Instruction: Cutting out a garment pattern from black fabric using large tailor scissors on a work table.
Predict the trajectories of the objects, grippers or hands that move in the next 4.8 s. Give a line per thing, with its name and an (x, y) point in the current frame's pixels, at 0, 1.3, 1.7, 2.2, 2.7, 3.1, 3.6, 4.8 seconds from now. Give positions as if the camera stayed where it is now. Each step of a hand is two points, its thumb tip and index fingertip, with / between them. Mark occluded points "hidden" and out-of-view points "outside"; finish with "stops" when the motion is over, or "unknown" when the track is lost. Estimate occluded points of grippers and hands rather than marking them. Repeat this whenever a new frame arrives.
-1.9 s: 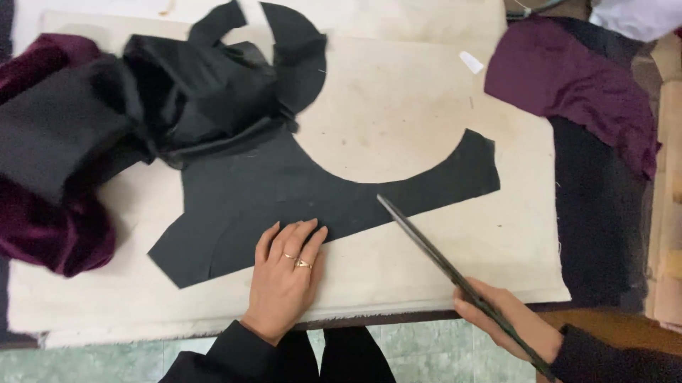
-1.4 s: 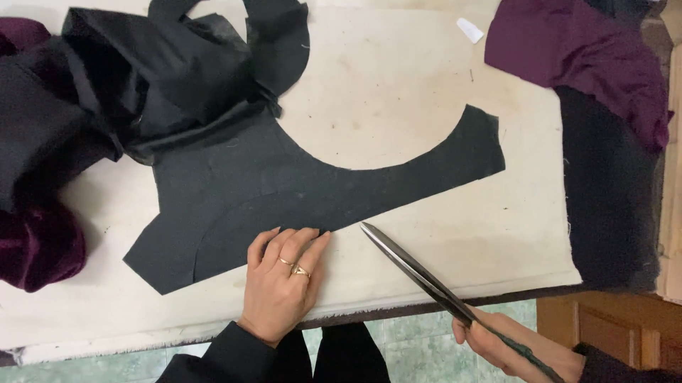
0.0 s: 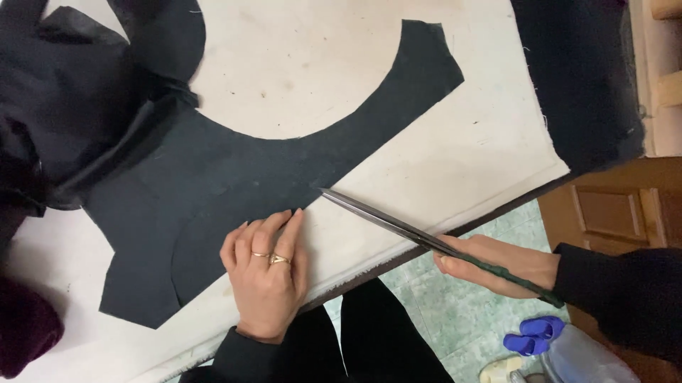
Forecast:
large tailor scissors with green handles: (435, 245) (426, 244) (427, 245) (421, 241) (423, 239) (418, 235) (415, 232) (414, 227)
right hand: (438, 263)/(448, 277) (427, 266)/(418, 267) (425, 265)/(437, 277) (423, 261)/(412, 266) (423, 258)/(396, 244) (416, 253)/(420, 268) (415, 252)/(427, 269) (414, 245)/(433, 258)

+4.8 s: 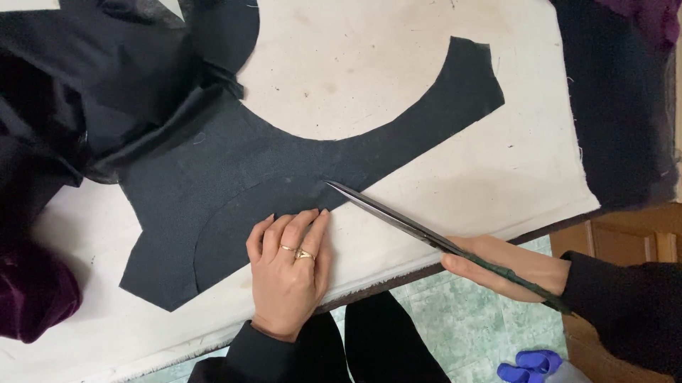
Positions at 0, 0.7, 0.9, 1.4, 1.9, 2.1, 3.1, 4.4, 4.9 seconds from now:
large tailor scissors with green handles: (442, 244) (442, 235) (443, 234) (443, 230) (443, 229) (443, 229) (441, 225) (439, 218) (437, 212)
right hand: (441, 262)/(457, 278) (440, 255)/(452, 270) (441, 250)/(460, 265) (443, 248)/(454, 261) (444, 247)/(465, 258) (444, 247)/(466, 258) (441, 243)/(461, 256) (439, 235)/(459, 249) (436, 229)/(447, 246)

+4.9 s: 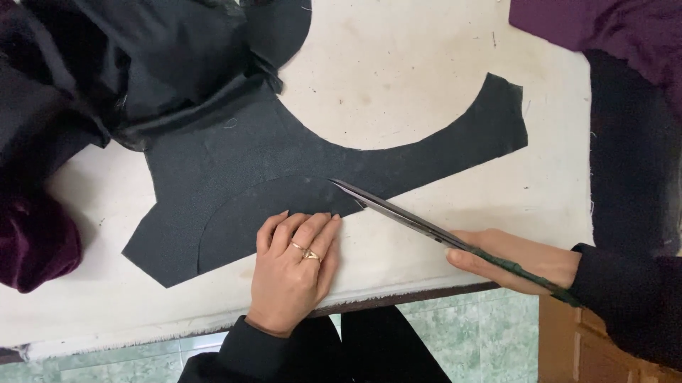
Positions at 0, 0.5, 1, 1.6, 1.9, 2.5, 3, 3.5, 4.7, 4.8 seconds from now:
large tailor scissors with green handles: (449, 239) (449, 235) (446, 227) (449, 222) (450, 219) (450, 214) (449, 210) (448, 205) (454, 202) (453, 199)
left hand: (335, 236)/(340, 217) (337, 237)/(339, 217) (333, 237)/(335, 217) (333, 237)/(335, 217) (335, 236)/(335, 216) (351, 227)/(343, 201) stops
right hand: (445, 256)/(452, 274) (447, 252)/(458, 271) (442, 245)/(447, 265) (446, 238)/(465, 250) (446, 235)/(468, 246) (447, 230)/(467, 243) (445, 229)/(463, 243) (446, 222)/(468, 234) (462, 221)/(422, 204) (459, 217)/(418, 200)

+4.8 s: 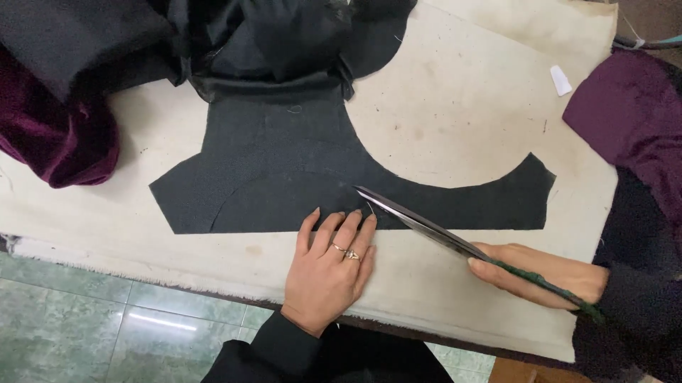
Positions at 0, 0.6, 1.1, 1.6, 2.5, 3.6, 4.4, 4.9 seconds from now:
large tailor scissors with green handles: (472, 252) (463, 238) (461, 236) (457, 227) (453, 211) (444, 197) (437, 190) (431, 184)
right hand: (474, 271)/(437, 242) (463, 255)/(426, 232) (464, 254)/(429, 230) (452, 243)/(454, 262) (450, 228)/(461, 242) (442, 215)/(433, 228) (435, 205)/(451, 221) (430, 201)/(455, 206)

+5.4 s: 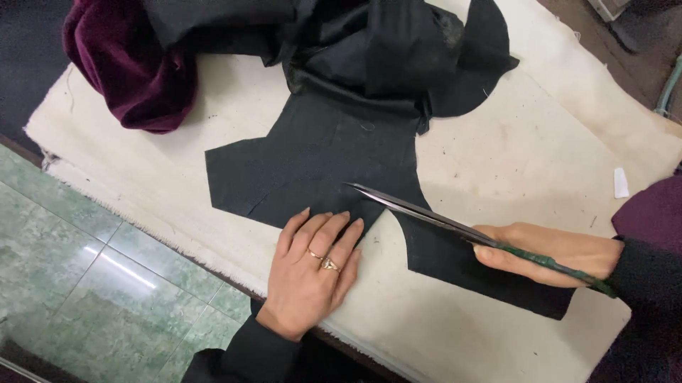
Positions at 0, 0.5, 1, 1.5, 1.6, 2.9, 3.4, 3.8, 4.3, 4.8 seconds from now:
large tailor scissors with green handles: (477, 236) (473, 230) (472, 229) (468, 217) (467, 216) (465, 203) (457, 195) (454, 190) (454, 188) (447, 184)
right hand: (476, 253)/(488, 269) (470, 247)/(496, 256) (469, 246)/(498, 253) (462, 233)/(497, 241) (462, 233)/(498, 241) (463, 221)/(497, 222) (457, 213)/(490, 212) (456, 208)/(486, 209) (452, 207)/(486, 204) (446, 203)/(481, 200)

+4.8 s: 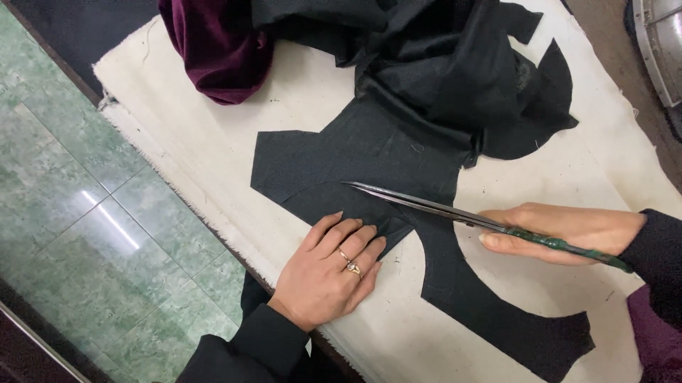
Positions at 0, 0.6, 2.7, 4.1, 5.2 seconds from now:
large tailor scissors with green handles: (485, 222) (506, 238) (224, 365) (173, 295) (163, 292)
left hand: (384, 265)/(387, 240) (386, 265)/(388, 240) (226, 148)/(250, 142) (229, 167)/(260, 180) (226, 166)/(259, 179)
right hand: (481, 241)/(515, 246) (501, 258)/(530, 269) (209, 378)/(204, 356) (144, 288)/(112, 307) (140, 284)/(105, 306)

